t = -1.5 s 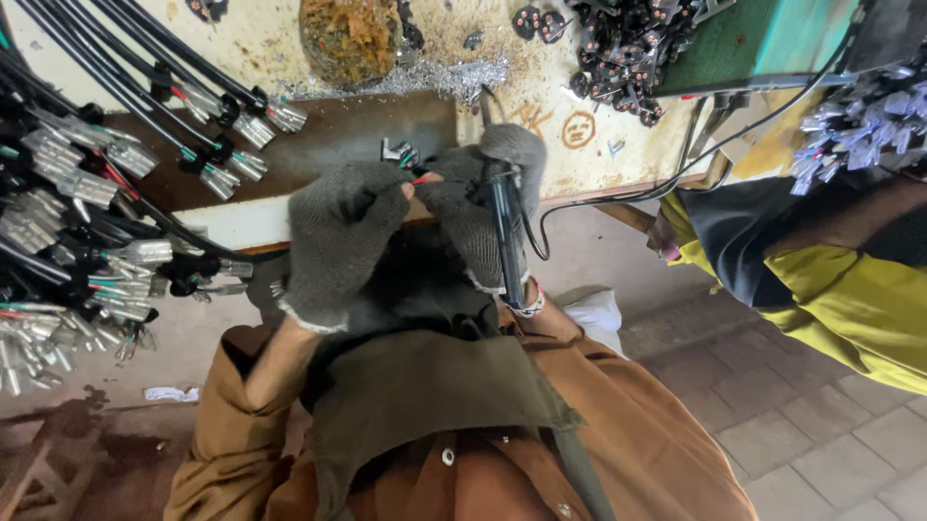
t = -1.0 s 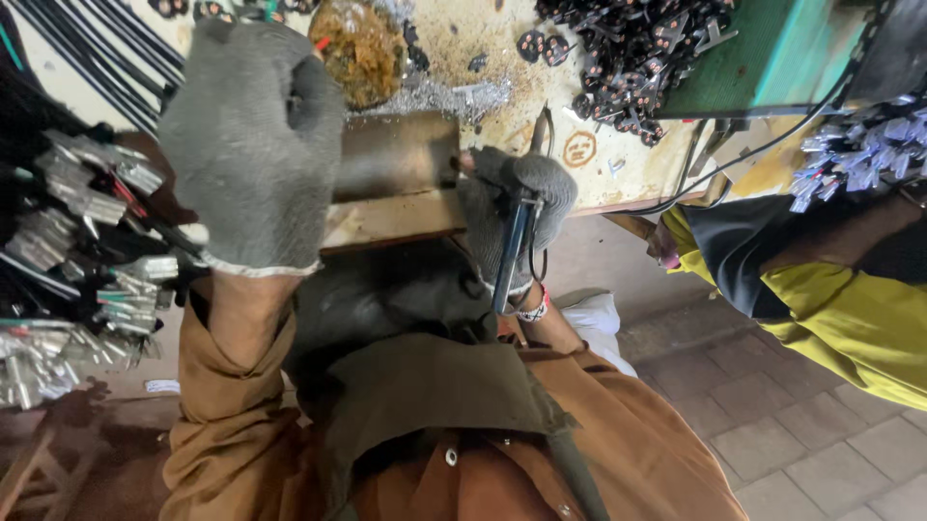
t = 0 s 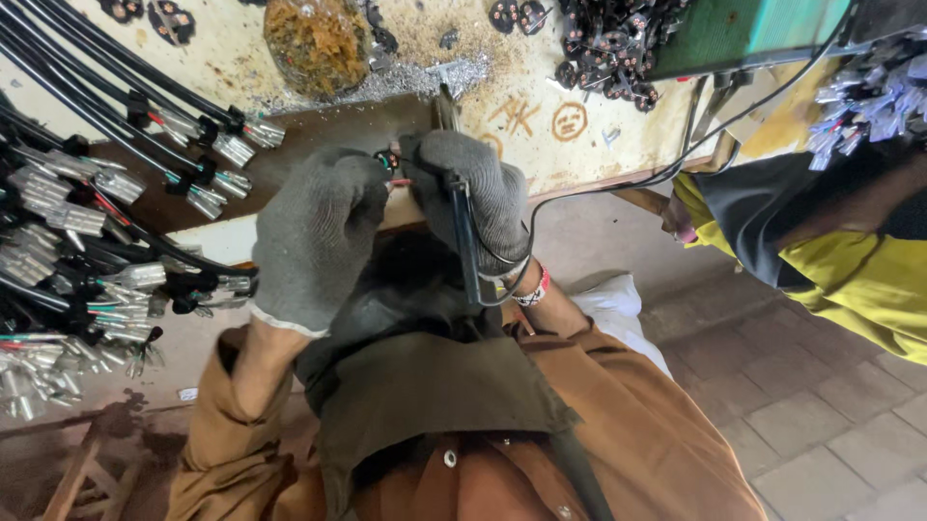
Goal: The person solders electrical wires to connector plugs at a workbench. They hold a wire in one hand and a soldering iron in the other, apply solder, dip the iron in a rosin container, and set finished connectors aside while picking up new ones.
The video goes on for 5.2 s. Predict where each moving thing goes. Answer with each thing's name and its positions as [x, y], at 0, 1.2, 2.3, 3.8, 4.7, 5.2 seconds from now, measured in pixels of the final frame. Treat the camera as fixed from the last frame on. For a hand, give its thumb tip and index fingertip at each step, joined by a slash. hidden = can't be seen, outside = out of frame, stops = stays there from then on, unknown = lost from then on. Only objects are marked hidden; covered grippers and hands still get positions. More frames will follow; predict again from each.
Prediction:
soldering iron with blue handle: [459, 210] [463, 213] [463, 247] [466, 247] [465, 241] [483, 237]
right hand: [406, 172]/[427, 151] [412, 196]/[437, 171] [432, 240]/[440, 213] [445, 205]/[448, 237] [447, 202]/[450, 232] [457, 222]/[459, 214]

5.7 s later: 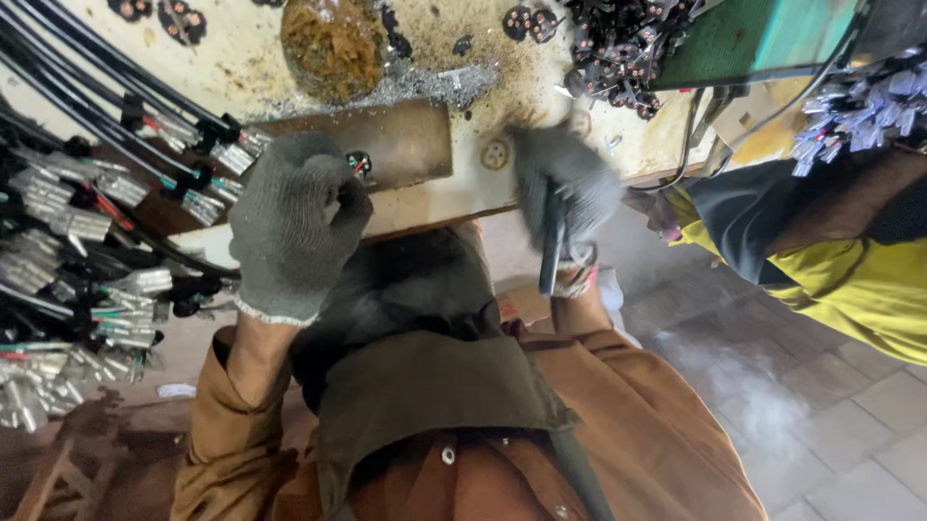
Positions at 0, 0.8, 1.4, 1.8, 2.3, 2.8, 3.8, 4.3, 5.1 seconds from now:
soldering iron with blue handle: [553, 210] [488, 225] [456, 188] [499, 201] [518, 246] [457, 205] [523, 167] [505, 167] [486, 246]
black cable with red and green wires: [345, 174] [345, 166] [350, 170] [350, 171] [381, 180] [372, 187] hidden hidden hidden
round black connector plug: [358, 164] [357, 156] [360, 160] [362, 160] [395, 171] hidden hidden hidden hidden
black cable with red and green wires: hidden hidden hidden hidden hidden hidden hidden outside [339, 237]
round black connector plug: hidden [436, 174] [402, 138] [407, 147] stops
left hand: [352, 185]/[343, 184] [344, 173]/[341, 180] [350, 177]/[344, 176] [347, 175]/[343, 175] [385, 187]/[376, 180] [391, 205]/[377, 182] unknown
right hand: [506, 135]/[508, 129] [421, 177]/[452, 164] [420, 170]/[412, 137] [450, 182]/[446, 158] [487, 224]/[484, 217] [417, 182]/[434, 172] [490, 138]/[519, 124] [461, 137]/[490, 120] [442, 186]/[437, 157]

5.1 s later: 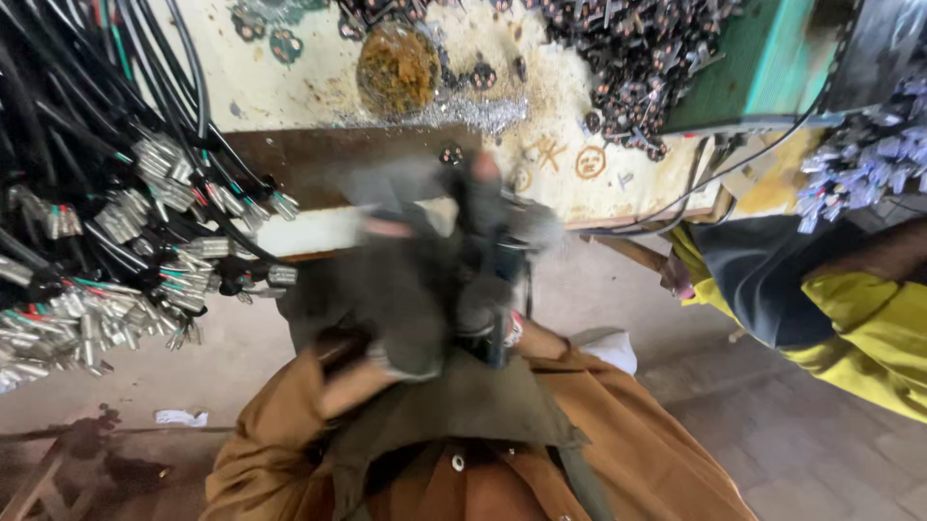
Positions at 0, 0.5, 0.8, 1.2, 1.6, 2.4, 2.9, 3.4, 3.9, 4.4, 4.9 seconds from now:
soldering iron with blue handle: [507, 268] [581, 277] [505, 246] [512, 273] [497, 262] [544, 220] [510, 231] [514, 257] [487, 265] [491, 259] [541, 235]
black cable with red and green wires: [384, 227] [410, 234] [417, 232] [412, 238] [414, 237] [346, 161] [372, 176] [409, 191] [408, 195] [411, 191] [400, 191]
round black connector plug: [450, 153] [450, 153] [450, 153] [450, 153] [450, 153] [450, 153] [450, 153] [450, 153] [425, 158] [432, 154] [436, 154]
left hand: [411, 214]/[416, 208] [403, 251]/[398, 240] [405, 251]/[401, 233] [408, 250]/[406, 232] [409, 239]/[408, 230] [377, 156]/[373, 152] [369, 168]/[361, 163] [411, 204]/[407, 199] [412, 206]/[401, 206] [420, 198]/[401, 198] [410, 188]/[402, 197]
right hand: [471, 208]/[468, 186] [501, 219]/[504, 209] [445, 236]/[453, 224] [434, 238]/[445, 229] [437, 266]/[455, 228] [486, 191]/[525, 188] [460, 194]/[473, 154] [474, 215]/[487, 223] [457, 257]/[467, 236] [457, 243]/[464, 225] [517, 223]/[522, 180]

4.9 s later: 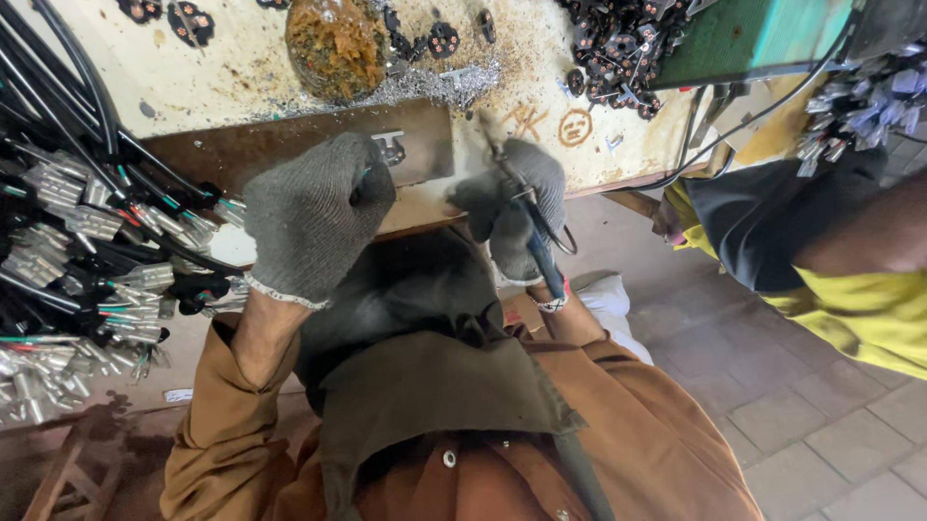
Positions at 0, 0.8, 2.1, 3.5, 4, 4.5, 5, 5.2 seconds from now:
soldering iron with blue handle: [524, 210] [446, 197] [477, 237] [590, 233] [528, 221] [476, 189] [453, 241] [465, 242]
black cable with red and green wires: [362, 174] [359, 174] [364, 172] [354, 179] [379, 187] [381, 180] [375, 192] [372, 199]
round black connector plug: [388, 148] [401, 151] [396, 145] [367, 163] [397, 171] [387, 139] [391, 167] [397, 174]
left hand: [374, 168]/[366, 180] [385, 174]/[365, 175] [382, 174]/[366, 182] [368, 169]/[362, 172] [386, 192]/[376, 188] [399, 193]/[383, 180] [392, 177]/[376, 180] [390, 171]/[375, 180]
right hand: [496, 199]/[500, 147] [393, 188]/[421, 148] [447, 212]/[453, 191] [592, 212]/[567, 194] [473, 197]/[484, 182] [413, 174]/[429, 155] [415, 243]/[437, 209] [414, 223]/[439, 198]

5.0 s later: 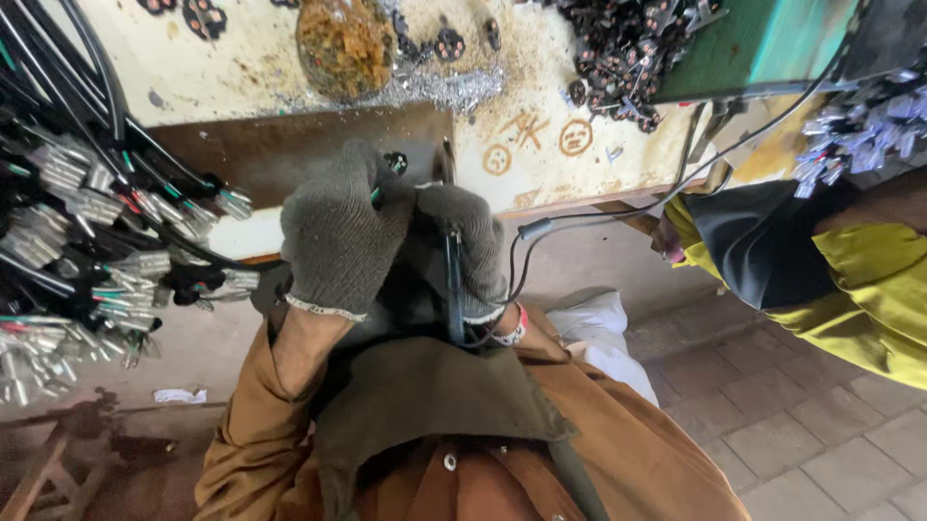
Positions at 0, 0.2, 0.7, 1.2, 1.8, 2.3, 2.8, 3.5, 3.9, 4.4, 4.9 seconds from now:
soldering iron with blue handle: [452, 246] [464, 247] [492, 234] [493, 219] [496, 232] [487, 226] [492, 229] [486, 210] [487, 219] [536, 202] [475, 236]
black cable with red and green wires: [377, 194] [374, 200] [382, 200] [388, 199] [397, 218] [395, 218] [367, 196] [391, 197] [408, 194] [306, 46] [385, 217]
round black connector plug: [394, 162] [392, 162] [370, 163] [388, 172] [379, 176] [375, 179] [352, 157] [383, 165] [397, 171] [255, 4] [376, 191]
left hand: [394, 180]/[378, 182] [392, 173]/[377, 182] [378, 217]/[378, 195] [385, 219]/[381, 220] [390, 223]/[392, 210] [377, 231]/[380, 216] [372, 208]/[371, 200] [395, 203]/[387, 198] [398, 204]/[393, 202] [297, 78]/[296, 70] [376, 222]/[372, 205]
right hand: [414, 247]/[438, 213] [414, 226]/[440, 202] [429, 205]/[430, 200] [424, 198]/[428, 195] [421, 231]/[433, 210] [411, 239]/[424, 205] [412, 211]/[427, 201] [416, 199]/[420, 186] [428, 202]/[432, 184] [487, 167]/[509, 152] [424, 207]/[448, 191]

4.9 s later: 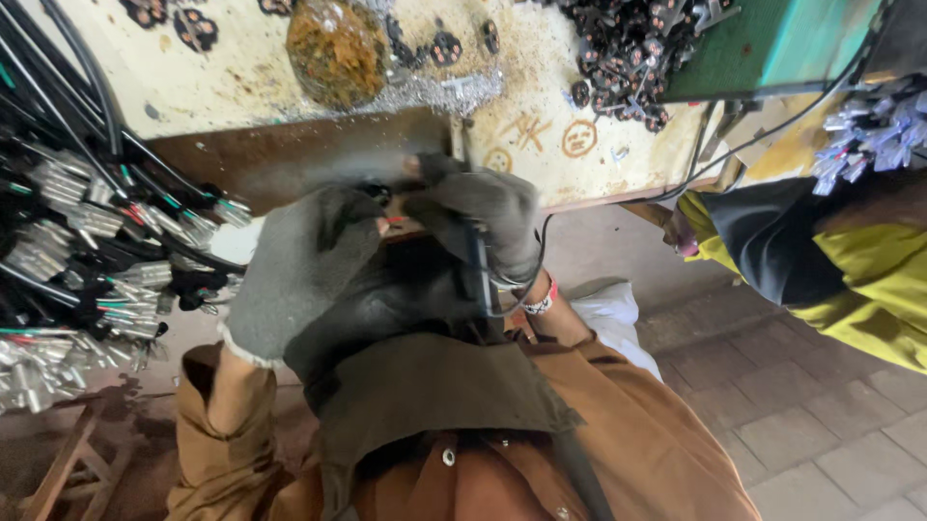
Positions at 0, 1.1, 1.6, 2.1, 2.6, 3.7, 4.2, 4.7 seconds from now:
soldering iron with blue handle: [477, 239] [464, 206] [490, 248] [471, 253] [476, 241] [471, 252] [537, 223] [507, 215]
black cable with red and green wires: [385, 220] [393, 171] [395, 170] [395, 176] [394, 172] [392, 177] [350, 174] [357, 174]
round black connector plug: [377, 194] [403, 161] [404, 160] [405, 166] [403, 162] [403, 166] [360, 166] [367, 166]
left hand: [377, 225]/[373, 208] [391, 174]/[386, 169] [397, 169]/[389, 166] [401, 196]/[396, 180] [400, 185]/[397, 169] [410, 205]/[392, 177] [358, 182]/[348, 178] [363, 186]/[352, 178]
right hand: [425, 210]/[449, 193] [406, 189]/[429, 159] [454, 218]/[460, 197] [440, 245]/[446, 218] [443, 225]/[454, 207] [435, 235]/[440, 214] [470, 161]/[501, 144] [433, 180]/[474, 148]

